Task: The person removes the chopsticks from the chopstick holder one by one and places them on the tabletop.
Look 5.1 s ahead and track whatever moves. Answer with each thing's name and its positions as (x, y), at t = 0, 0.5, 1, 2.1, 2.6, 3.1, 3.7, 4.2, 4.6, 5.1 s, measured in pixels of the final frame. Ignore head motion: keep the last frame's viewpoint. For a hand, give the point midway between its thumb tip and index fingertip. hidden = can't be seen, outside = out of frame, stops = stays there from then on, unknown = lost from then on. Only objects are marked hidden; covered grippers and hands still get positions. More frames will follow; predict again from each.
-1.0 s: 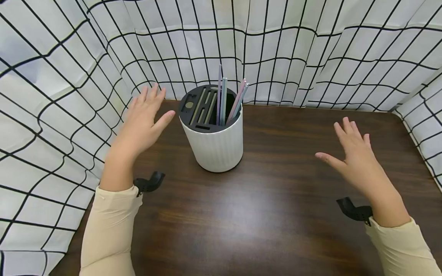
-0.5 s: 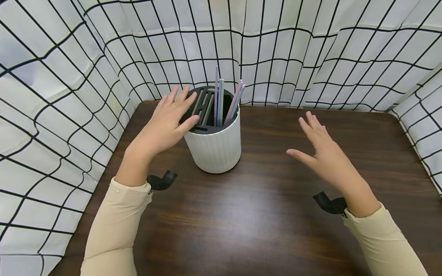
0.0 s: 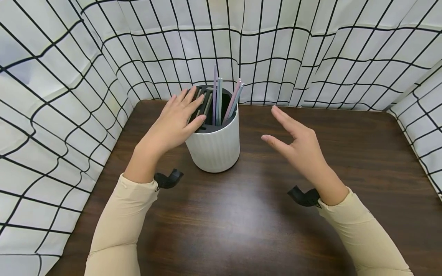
light blue chopstick: (233, 104) (233, 104) (234, 101) (236, 86) (257, 62) (261, 125) (263, 155) (258, 162) stops
right hand: (258, 124) (236, 110) (225, 103) (230, 76) (253, 45) unknown

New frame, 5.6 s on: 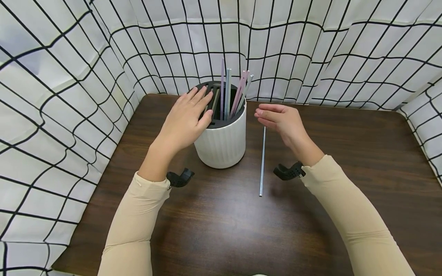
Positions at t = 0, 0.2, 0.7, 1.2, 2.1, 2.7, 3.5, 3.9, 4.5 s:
light green chopstick: (244, 94) (244, 94) (244, 94) (243, 94) (261, 61) (311, 76) (285, 155) (283, 162) (277, 164)
right hand: (250, 110) (246, 103) (240, 96) (234, 95) (258, 46) (324, 40) (282, 127) (278, 132) (268, 137)

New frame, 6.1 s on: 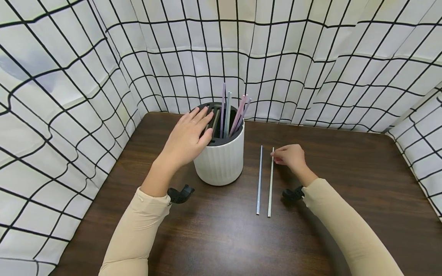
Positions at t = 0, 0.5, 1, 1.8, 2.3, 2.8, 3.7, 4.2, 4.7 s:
purple chopstick: (242, 118) (242, 118) (242, 118) (242, 118) (242, 115) (253, 98) (296, 144) (284, 177) (283, 182)
right hand: (264, 152) (252, 129) (244, 120) (234, 115) (234, 112) (249, 86) (292, 116) (276, 151) (272, 157)

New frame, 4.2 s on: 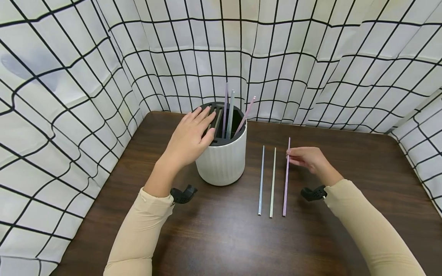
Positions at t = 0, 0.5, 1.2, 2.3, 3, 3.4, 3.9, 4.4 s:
pink chopstick: (244, 117) (244, 117) (244, 117) (244, 117) (245, 118) (246, 116) (259, 97) (337, 66)
right hand: (279, 151) (274, 158) (275, 154) (243, 112) (236, 114) (237, 111) (258, 82) (339, 52)

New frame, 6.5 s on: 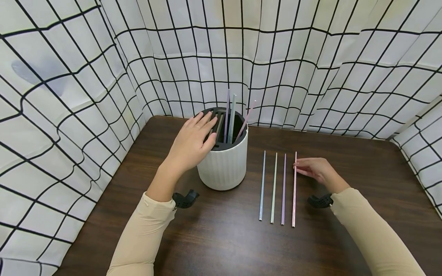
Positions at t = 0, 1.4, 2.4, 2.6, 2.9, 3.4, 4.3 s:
pink chopstick: (246, 121) (246, 121) (246, 121) (246, 121) (245, 121) (247, 117) (283, 93)
right hand: (286, 161) (277, 147) (244, 116) (242, 114) (236, 116) (237, 112) (290, 72)

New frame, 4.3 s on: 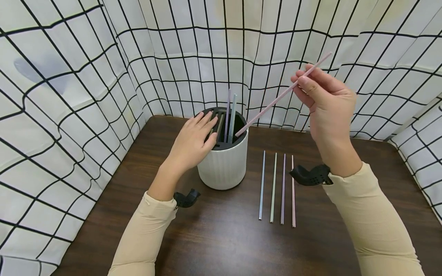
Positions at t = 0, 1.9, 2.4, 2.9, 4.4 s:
pink chopstick: (284, 94) (307, 188) (305, 192) stops
right hand: (291, 72) (297, 159) (292, 165) (294, 165) (255, 117)

